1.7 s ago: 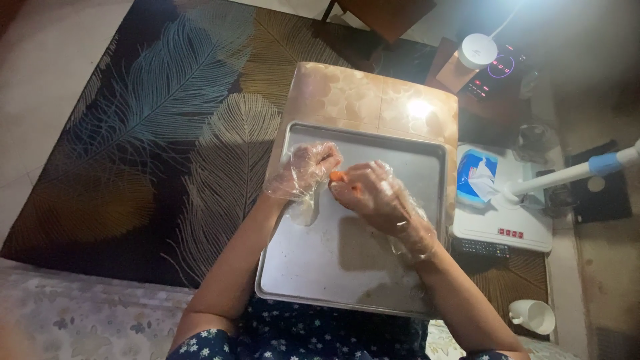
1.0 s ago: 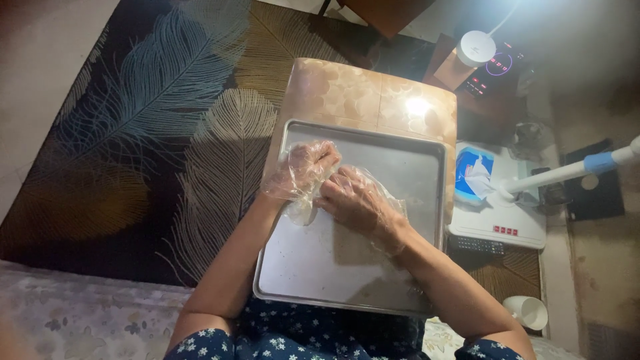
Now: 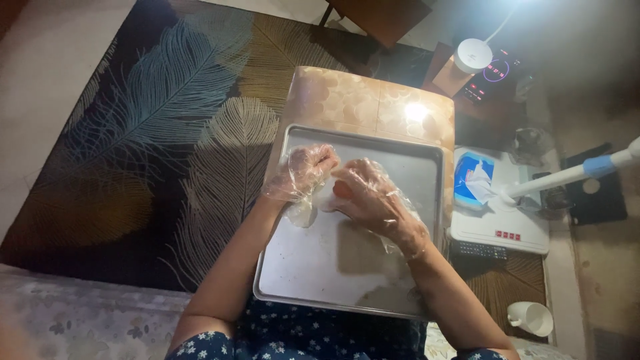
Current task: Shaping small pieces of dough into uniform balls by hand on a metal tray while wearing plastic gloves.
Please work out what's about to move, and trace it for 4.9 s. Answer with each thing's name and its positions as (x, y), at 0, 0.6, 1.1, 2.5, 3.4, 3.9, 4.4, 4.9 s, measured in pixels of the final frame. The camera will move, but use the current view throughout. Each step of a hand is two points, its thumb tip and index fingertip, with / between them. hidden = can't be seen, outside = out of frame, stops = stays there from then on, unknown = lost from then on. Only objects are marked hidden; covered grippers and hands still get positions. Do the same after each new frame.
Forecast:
orange dough piece: (342, 189) (340, 191) hidden (356, 198) (349, 195) (346, 194) hidden hidden
right hand: (329, 202)/(333, 171) (334, 208)/(334, 190) (335, 199)/(337, 200) (348, 178)/(350, 191) (331, 198)/(341, 204) (341, 187)/(349, 185) (347, 214)/(352, 214) (335, 209)/(342, 210)

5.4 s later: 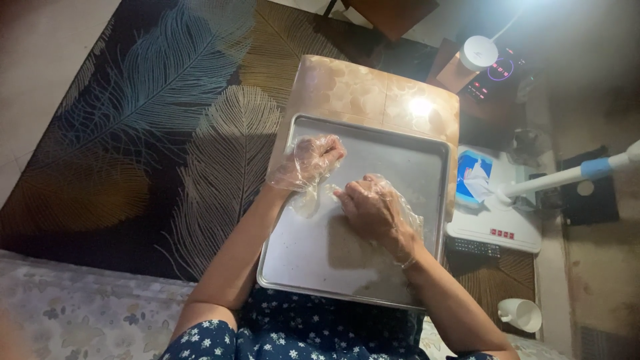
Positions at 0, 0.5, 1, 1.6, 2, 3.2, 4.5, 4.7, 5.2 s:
left hand: (342, 153)/(340, 163) (340, 157)/(339, 166) (342, 151)/(339, 162) (341, 154)/(339, 164) (353, 193)/(352, 172) (388, 189)/(381, 191) (370, 201)/(372, 201) (377, 196)/(372, 197) (379, 223)/(392, 218)
right hand: (338, 196)/(349, 202) (332, 202)/(342, 203) (334, 192)/(346, 193) (338, 209)/(339, 180) (354, 200)/(352, 182) (393, 182)/(392, 160) (396, 182)/(396, 164) stops

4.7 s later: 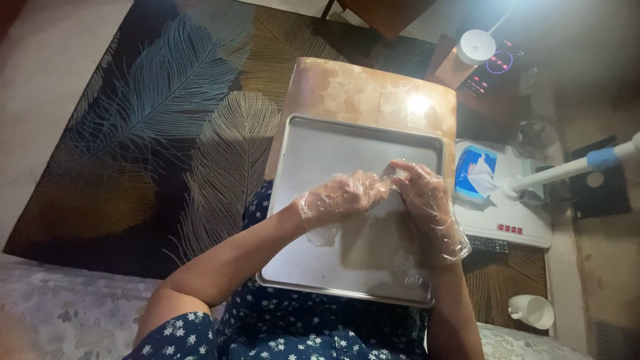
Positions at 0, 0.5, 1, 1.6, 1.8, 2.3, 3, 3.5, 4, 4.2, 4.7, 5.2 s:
left hand: (374, 192)/(369, 193) (376, 219)/(388, 213) (379, 197)/(371, 194) (380, 185)/(369, 176) (374, 203)/(373, 184) (388, 199)/(375, 190) (388, 210)/(375, 195) (375, 203)/(361, 197) (372, 226)/(391, 196) (377, 220)/(380, 210) (390, 215)/(368, 207) (361, 213)/(365, 194)

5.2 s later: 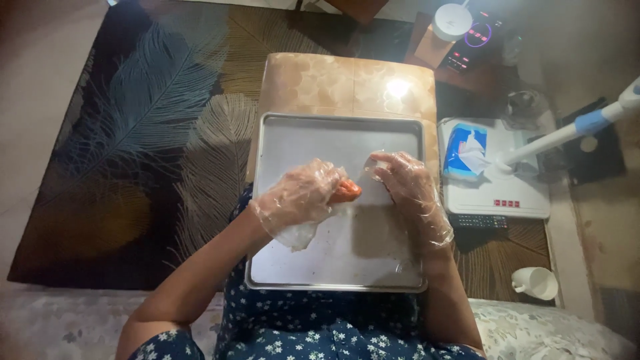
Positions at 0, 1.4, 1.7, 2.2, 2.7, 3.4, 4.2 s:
orange dough piece: (345, 191) (342, 187) (326, 189) (327, 186) (328, 183) hidden hidden
left hand: (343, 206)/(344, 188) (357, 133)/(330, 92) (317, 146)/(319, 144) (316, 148)/(306, 132) (320, 155)/(322, 146) (318, 157)/(319, 151) (306, 135)/(313, 136)
right hand: (376, 167)/(369, 153) (329, 205)/(308, 206) (322, 211)/(324, 185) (310, 189)/(315, 183) (327, 174)/(331, 178) (307, 201)/(320, 197) (309, 194)/(325, 176)

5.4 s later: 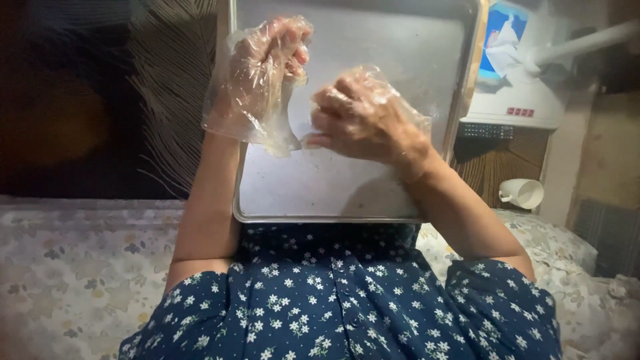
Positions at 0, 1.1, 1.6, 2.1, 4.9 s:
orange dough piece: hidden (367, 107) hidden hidden (328, 106)
left hand: (295, 31)/(310, 33) (284, 27)/(302, 36) (256, 40)/(292, 25) (300, 50)/(304, 26) (271, 38)/(298, 29)
right hand: (300, 132)/(329, 112) (394, 55)/(377, 34) (301, 86)/(329, 78) (323, 70)/(334, 71) (332, 97)/(326, 82)

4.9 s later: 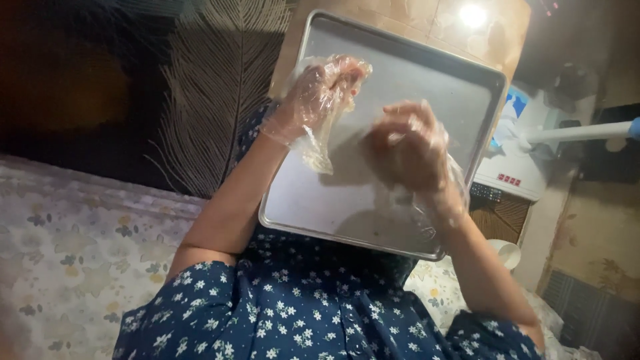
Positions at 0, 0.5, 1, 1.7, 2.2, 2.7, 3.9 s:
left hand: (324, 71)/(351, 70) (349, 82)/(353, 72) (325, 75)/(352, 69) (308, 85)/(349, 70) (333, 70)/(353, 71) (335, 69)/(355, 68) (359, 74)/(362, 81)
right hand: (379, 134)/(382, 121) (360, 121)/(372, 135) (363, 163)/(364, 146) (399, 126)/(398, 143) (367, 140)/(388, 154) (377, 146)/(376, 122) (380, 170)/(382, 159)

